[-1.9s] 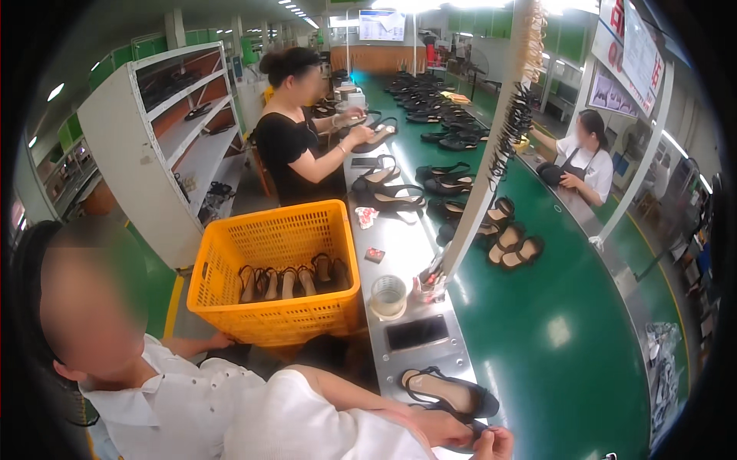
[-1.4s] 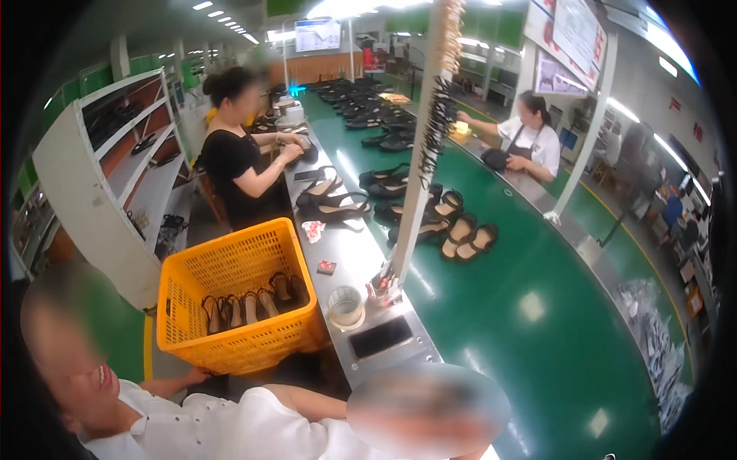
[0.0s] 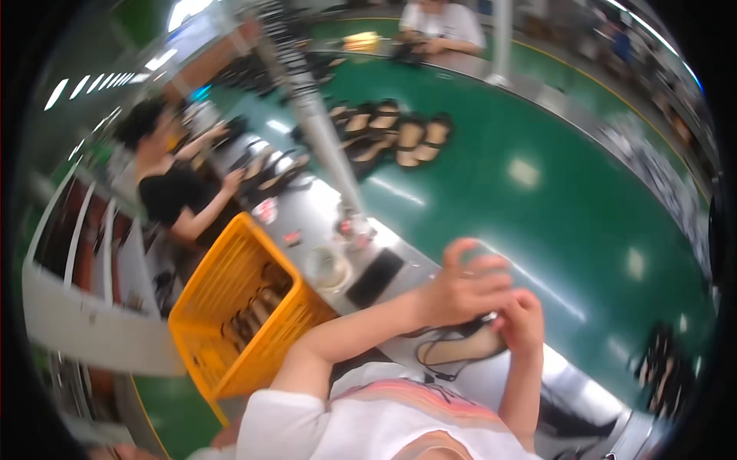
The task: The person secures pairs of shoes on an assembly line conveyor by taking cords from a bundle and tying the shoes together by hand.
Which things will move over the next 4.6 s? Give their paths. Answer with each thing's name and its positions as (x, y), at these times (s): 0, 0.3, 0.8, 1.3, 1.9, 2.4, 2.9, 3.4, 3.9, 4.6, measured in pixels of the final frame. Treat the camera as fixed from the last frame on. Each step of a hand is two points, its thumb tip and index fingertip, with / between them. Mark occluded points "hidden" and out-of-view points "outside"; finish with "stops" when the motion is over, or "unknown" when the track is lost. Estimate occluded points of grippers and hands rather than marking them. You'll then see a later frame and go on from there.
black slingback shoe: (453, 306) (453, 306) (453, 306) (453, 306) (453, 306) (453, 306) (453, 306) (456, 305) (482, 304) (599, 300)
black slingback shoe: (463, 346) (463, 346) (463, 346) (463, 346) (463, 346) (463, 346) (463, 346) (486, 331) (513, 297) (624, 294)
thin black cord: (497, 315) (485, 336) (467, 343) (491, 342) (474, 318) (456, 333) (473, 341) (470, 326) hidden hidden
left hand: (497, 298)/(502, 299) (452, 345)/(477, 320) (209, 367)/(224, 250) (487, 329)/(492, 339) (468, 319)/(472, 317) (448, 334)/(453, 330) (466, 336)/(475, 334) (452, 334)/(453, 306) (480, 336)/(487, 327) (404, 279)/(426, 282)
right hand: (506, 296)/(499, 301) (486, 348)/(492, 347) (475, 339)/(479, 340) (478, 354)/(484, 352) (476, 318)/(473, 319) (455, 341)/(456, 334) (478, 345)/(479, 343) (487, 340)/(488, 337) (506, 309)/(516, 292) (503, 308)/(513, 293)

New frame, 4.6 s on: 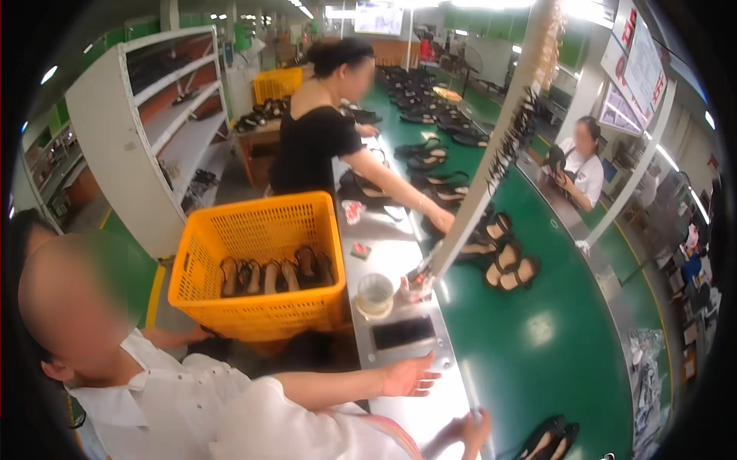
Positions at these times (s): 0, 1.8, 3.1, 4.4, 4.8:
black slingback shoe: (502, 264) (514, 311) (512, 363) (491, 357) (494, 360)
black slingback shoe: (521, 274) (521, 332) (517, 388) (509, 383) (510, 384)
thin black cord: hidden hidden outside (490, 430) (489, 431)
left hand: (434, 348)/(440, 361) (513, 343)/(498, 333) (486, 398)/(482, 390) (496, 367)/(505, 366) (507, 369)/(510, 367)
right hand: (468, 418)/(483, 413) (466, 425)/(479, 423) outside (505, 379)/(505, 381) (503, 382)/(503, 384)

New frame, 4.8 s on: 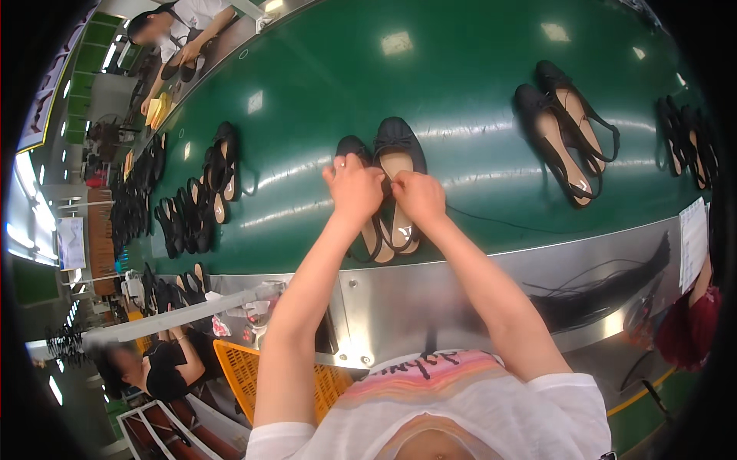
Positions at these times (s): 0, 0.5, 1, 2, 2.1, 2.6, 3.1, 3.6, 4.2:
black slingback shoe: (360, 200) (365, 201) (366, 203) (336, 231) (340, 222) (369, 194) (375, 195) (377, 193) (389, 200)
black slingback shoe: (400, 179) (402, 179) (404, 180) (389, 202) (391, 197) (402, 180) (412, 180) (416, 176) (423, 180)
thin black cord: (470, 215) (468, 213) (461, 211) (355, 161) (368, 170) (386, 182) (452, 176) (401, 186) (402, 177)
left hand: (377, 179)/(377, 171) (372, 167)/(368, 164) (375, 171)/(376, 163) (338, 161)/(334, 161) (348, 173)/(346, 173) (386, 186)/(388, 184) (385, 187)/(388, 186) (389, 187)/(391, 188) (400, 178)/(398, 174)
right hand: (396, 187)/(399, 186) (396, 184)/(399, 184) (393, 181)/(399, 183) (361, 161)/(364, 157) (373, 168)/(377, 170) (386, 184)/(392, 181) (401, 186)/(406, 186) (403, 185)/(410, 187) (404, 184)/(411, 173)

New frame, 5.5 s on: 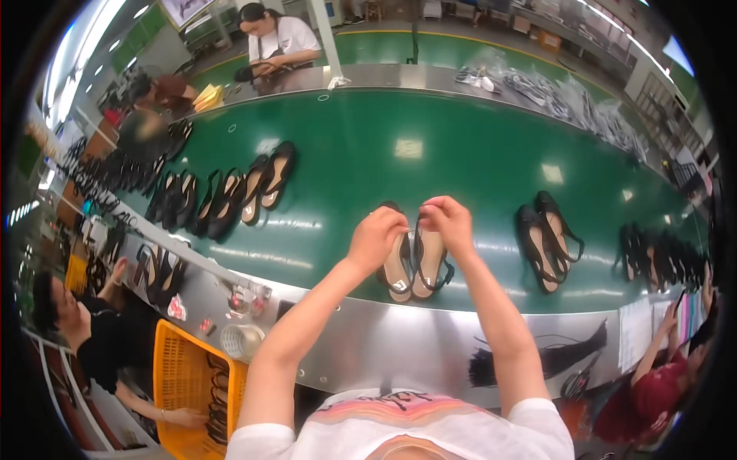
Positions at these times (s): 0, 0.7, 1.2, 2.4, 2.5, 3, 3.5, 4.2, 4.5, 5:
black slingback shoe: (395, 254) (395, 254) (395, 254) (395, 254) (395, 254) (407, 249) (424, 254) (504, 237) stops
black slingback shoe: (430, 251) (430, 251) (430, 251) (430, 251) (430, 251) (441, 250) (452, 251) (530, 234) stops
black slingback shoe: (254, 190) (254, 190) (254, 190) (254, 190) (254, 190) (254, 190) (271, 176) (341, 214) (374, 226) (364, 231)
black slingback shoe: (278, 175) (278, 175) (278, 175) (278, 175) (278, 175) (278, 175) (294, 170) (375, 219) (415, 249) (398, 246)
thin black cord: (416, 224) (425, 228) (430, 231) (421, 269) (407, 267) (425, 254) (425, 254) (425, 254) (425, 254) hidden
thin black cord: hidden hidden hidden hidden hidden hidden hidden (478, 344) (475, 348) (434, 310)
left hand: (404, 227)/(403, 222) (399, 227)/(403, 223) (418, 237)/(420, 251) (415, 269)/(417, 272) (407, 261)/(411, 263) (430, 279)/(430, 278) (280, 187)/(265, 185) (345, 240)/(346, 238) (364, 259)/(369, 247) (381, 264)/(380, 242)
right hand: (427, 205)/(426, 204) (416, 231)/(410, 229) (414, 248)/(419, 247) (423, 270)/(423, 265) (416, 264)/(416, 257) (445, 265)/(443, 261) (444, 250)/(452, 252) (489, 347)/(493, 343) (482, 347)/(484, 346) (446, 311)/(447, 310)

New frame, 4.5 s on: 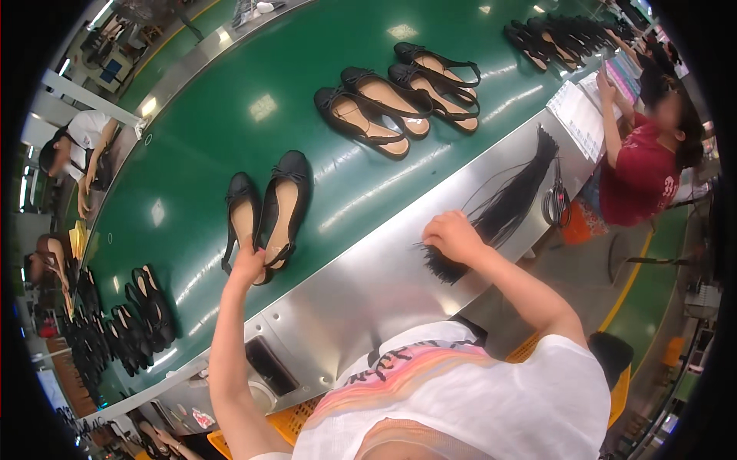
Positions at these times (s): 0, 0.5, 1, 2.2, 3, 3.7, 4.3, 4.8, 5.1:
black slingback shoe: (242, 221) (230, 240) (245, 267) (245, 267) (245, 267) (247, 224) (263, 208) stops
black slingback shoe: (284, 209) (253, 233) (268, 298) (268, 298) (268, 298) (263, 219) (300, 186) (308, 186) (310, 185)
thin black cord: (424, 244) (351, 246) hidden hidden (302, 417) (333, 107) (362, 158) stops
left hand: (263, 252)/(259, 237) (272, 249)/(253, 232) (267, 317)/(259, 311) (306, 343)/(305, 340) (391, 296)/(391, 290) (288, 233)/(289, 225) (315, 205)/(295, 187) (323, 202)/(303, 186) (323, 203)/(304, 185)
right hand: (429, 238)/(430, 235) (361, 238)/(362, 235) (348, 451)/(328, 450) outside (239, 394)/(244, 390) (334, 100)/(333, 101) (307, 172)/(309, 170) stops

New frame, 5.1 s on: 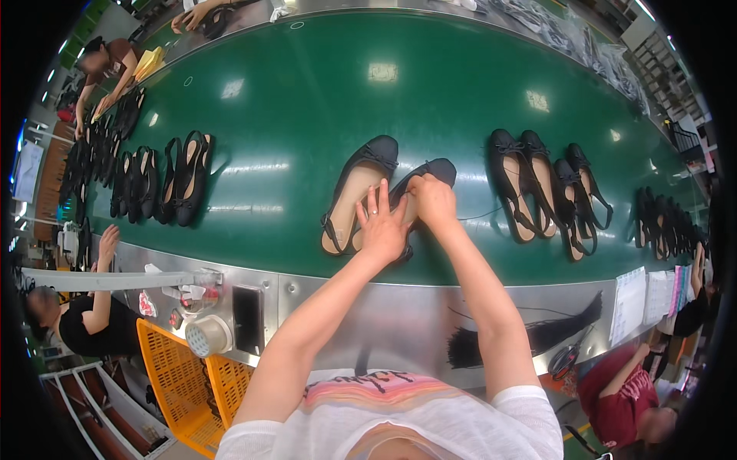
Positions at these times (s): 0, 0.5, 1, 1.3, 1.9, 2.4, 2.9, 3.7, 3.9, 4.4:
black slingback shoe: (359, 193) (359, 193) (359, 193) (359, 193) (372, 181) (374, 181) (378, 179) (380, 181) (380, 181) (380, 189)
black slingback shoe: (412, 202) (416, 203) (416, 205) (424, 210) (424, 210) (424, 210) (424, 210) (428, 207) stops
thin black cord: (472, 216) (468, 218) (417, 192) (369, 170) (394, 174) (396, 185) (397, 189) (398, 192) (398, 190) (401, 184)
left hand: (408, 223)/(404, 195) (398, 203)/(396, 195) (371, 178)/(368, 173) (353, 164)/(359, 162) (385, 187)/(386, 188) (379, 186)/(381, 187) (388, 187)/(387, 186) (388, 187)/(387, 185) (388, 187)/(388, 185) (395, 184)/(397, 179)
right hand: (416, 189)/(415, 188) (410, 191)/(410, 190) (422, 194)/(421, 182) (378, 178)/(378, 166) (395, 172)/(400, 172) (399, 186)/(402, 185) (400, 189)/(404, 188) (408, 189)/(406, 189) stops

